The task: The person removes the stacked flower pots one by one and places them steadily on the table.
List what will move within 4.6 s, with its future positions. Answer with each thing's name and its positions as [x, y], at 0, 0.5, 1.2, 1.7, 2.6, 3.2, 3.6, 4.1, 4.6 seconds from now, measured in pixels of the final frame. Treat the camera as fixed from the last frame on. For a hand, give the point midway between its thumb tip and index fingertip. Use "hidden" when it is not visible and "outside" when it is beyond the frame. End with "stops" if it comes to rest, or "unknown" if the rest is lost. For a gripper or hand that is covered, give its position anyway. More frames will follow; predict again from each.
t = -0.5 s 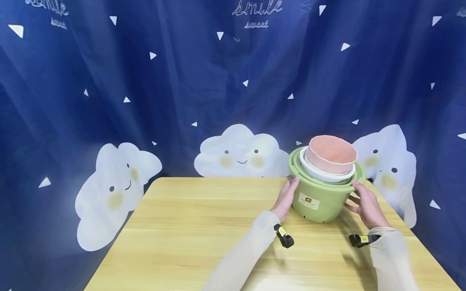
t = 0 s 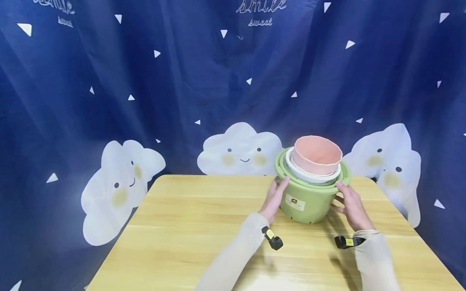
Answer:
large green flower pot with nested pots: [309, 191] [297, 193] stops
pink flower pot: [317, 157] [303, 159] stops
right hand: [336, 180] [325, 181] [327, 178] stops

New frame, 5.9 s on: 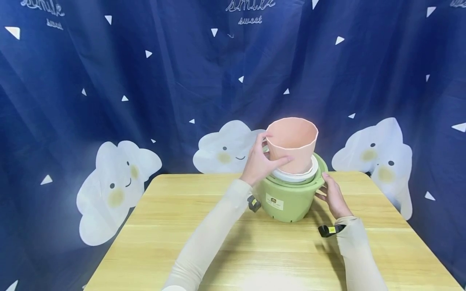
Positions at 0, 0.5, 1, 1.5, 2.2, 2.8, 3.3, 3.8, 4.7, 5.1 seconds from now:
pink flower pot: [291, 145] [281, 139] [266, 138] [250, 139] [231, 145] [213, 155] [204, 167] [201, 174] [197, 180] [197, 181]
left hand: [280, 146] [269, 138] [253, 138] [238, 138] [220, 144] [202, 156] [195, 168] [193, 175] [189, 182] [189, 184]

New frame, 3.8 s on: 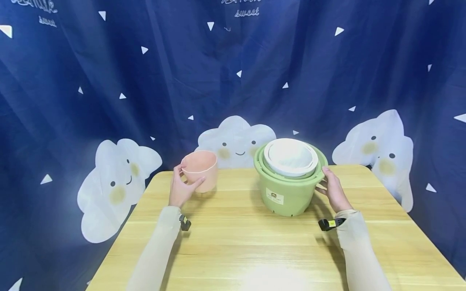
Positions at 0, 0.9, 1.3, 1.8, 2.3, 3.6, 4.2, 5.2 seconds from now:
left hand: [193, 172] [189, 179] [189, 181] [188, 180] [193, 174] [268, 158] [281, 166] [280, 169]

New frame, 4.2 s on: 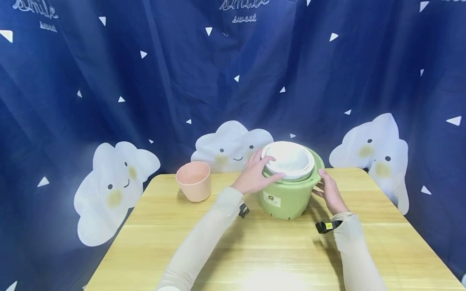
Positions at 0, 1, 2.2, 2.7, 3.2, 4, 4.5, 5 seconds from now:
small white flower pot: [287, 159] [286, 159] [287, 156] [287, 153] [286, 149] [281, 143] [275, 139] [265, 136]
left hand: [278, 168] [277, 171] [280, 163] [278, 161] [276, 157] [269, 149] [263, 144] [253, 142]

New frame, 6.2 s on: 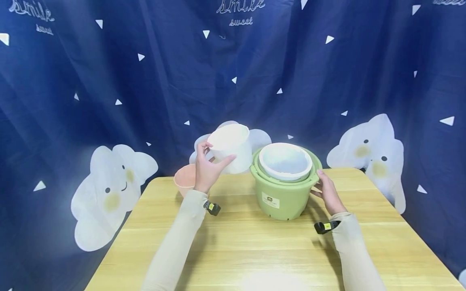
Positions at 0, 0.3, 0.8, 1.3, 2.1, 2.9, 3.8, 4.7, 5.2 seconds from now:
small white flower pot: [230, 148] [226, 152] [228, 161] [231, 169] [231, 176] stops
left hand: [221, 151] [217, 156] [220, 165] [224, 173] [225, 179] [224, 182] stops

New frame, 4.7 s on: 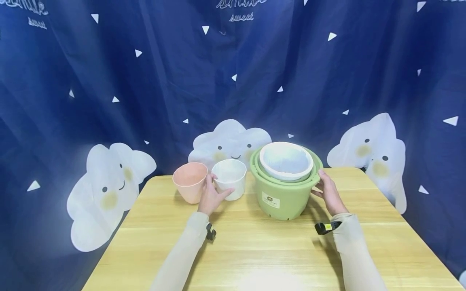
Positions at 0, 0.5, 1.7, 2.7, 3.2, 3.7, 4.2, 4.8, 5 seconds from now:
left hand: [223, 185] [220, 183] [235, 176] [259, 164] [264, 162] [265, 162] [269, 162] [271, 167] [270, 168]

